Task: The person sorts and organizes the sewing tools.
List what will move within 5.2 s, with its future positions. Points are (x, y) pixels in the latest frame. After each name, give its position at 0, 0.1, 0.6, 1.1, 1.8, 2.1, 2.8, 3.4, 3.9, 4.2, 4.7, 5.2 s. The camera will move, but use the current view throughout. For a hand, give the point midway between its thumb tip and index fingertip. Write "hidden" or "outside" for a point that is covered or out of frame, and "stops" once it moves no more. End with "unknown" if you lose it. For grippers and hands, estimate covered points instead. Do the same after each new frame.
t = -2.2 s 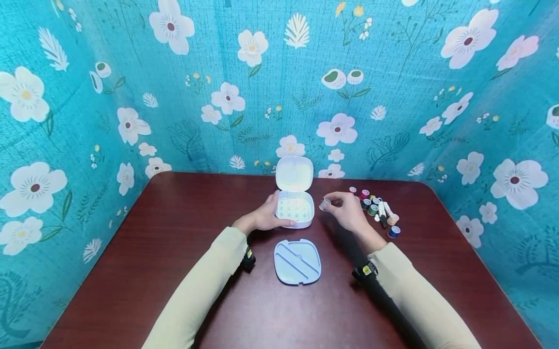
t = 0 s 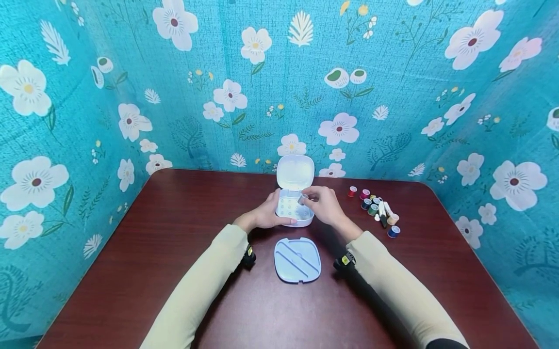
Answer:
grey thread spool: (302, 201) (301, 200) (297, 198) (292, 197) (288, 196) (287, 196) (286, 196) stops
right hand: (306, 196) (305, 196) (301, 192) (296, 192) (291, 193) (289, 194) (288, 196) (286, 197) (285, 198) (287, 199) (289, 198) (293, 200)

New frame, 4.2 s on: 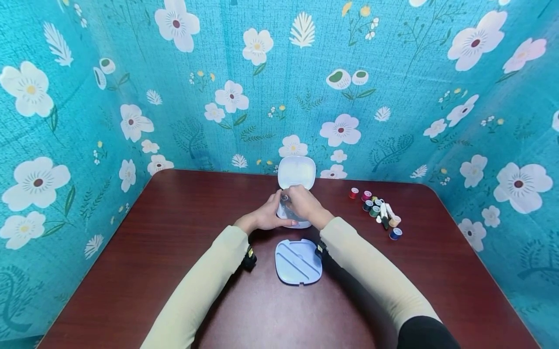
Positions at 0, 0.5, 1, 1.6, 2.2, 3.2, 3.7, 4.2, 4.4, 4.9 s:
right hand: (289, 200) (290, 199) (294, 201) (302, 203) (310, 206) (319, 213) (329, 218) (352, 219) (364, 218) (392, 220)

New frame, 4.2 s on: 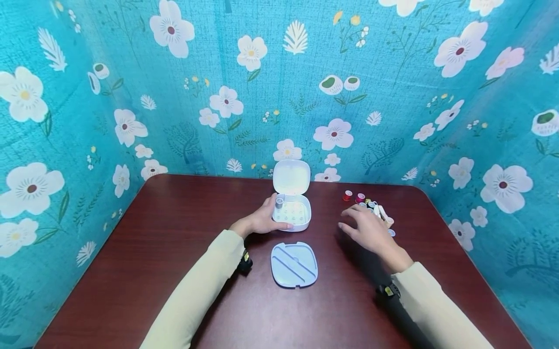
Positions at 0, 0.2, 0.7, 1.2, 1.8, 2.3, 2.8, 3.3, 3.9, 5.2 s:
blue thread spool: (391, 234) (391, 234) (389, 235) (387, 236) (383, 235) (381, 235) (372, 233) (359, 224) (346, 214) (318, 208)
right hand: (346, 220) (358, 219) (384, 221) (397, 231) (391, 232) (389, 230) (380, 229) (367, 219) (353, 211) (323, 205)

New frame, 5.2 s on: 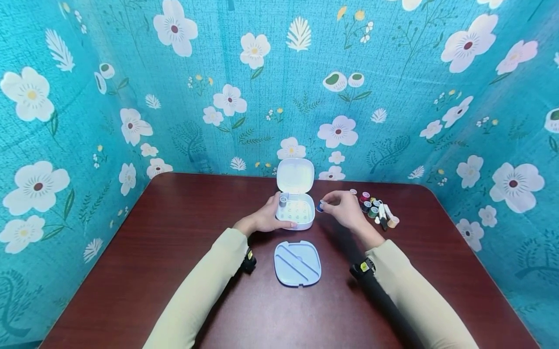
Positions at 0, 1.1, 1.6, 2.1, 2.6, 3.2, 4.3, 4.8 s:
blue thread spool: (321, 207) (303, 203) (299, 202) (295, 201) (293, 200) stops
right hand: (327, 203) (310, 199) (303, 198) (299, 199) (296, 200) (293, 201) (299, 202) (305, 205)

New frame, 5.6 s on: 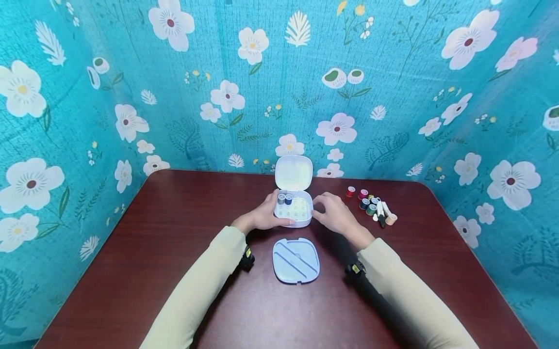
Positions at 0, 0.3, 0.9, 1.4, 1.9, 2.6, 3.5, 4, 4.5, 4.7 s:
green thread spool: (371, 209) (371, 209) (371, 209) (371, 209) (371, 209) (372, 209) (366, 212) (357, 214) (347, 209) (342, 206)
right hand: (317, 208) (323, 210) (342, 210) (361, 206) (374, 205) (375, 207) (370, 209) (364, 210) (355, 204) (350, 201)

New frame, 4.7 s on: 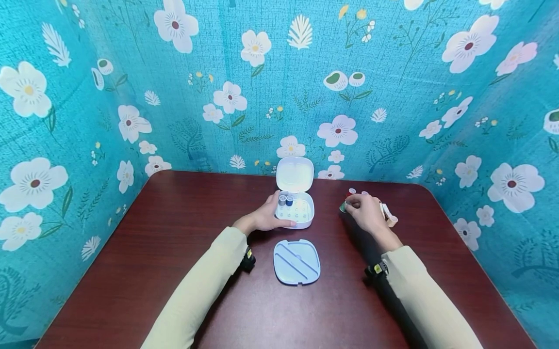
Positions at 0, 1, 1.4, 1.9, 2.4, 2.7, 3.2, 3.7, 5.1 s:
green thread spool: (343, 207) (331, 203) (326, 202) (320, 202) (314, 202) (311, 201) (306, 200) (303, 200) (298, 200)
right hand: (351, 203) (338, 198) (332, 197) (327, 198) (321, 199) (317, 197) (311, 196) (307, 197) (301, 200)

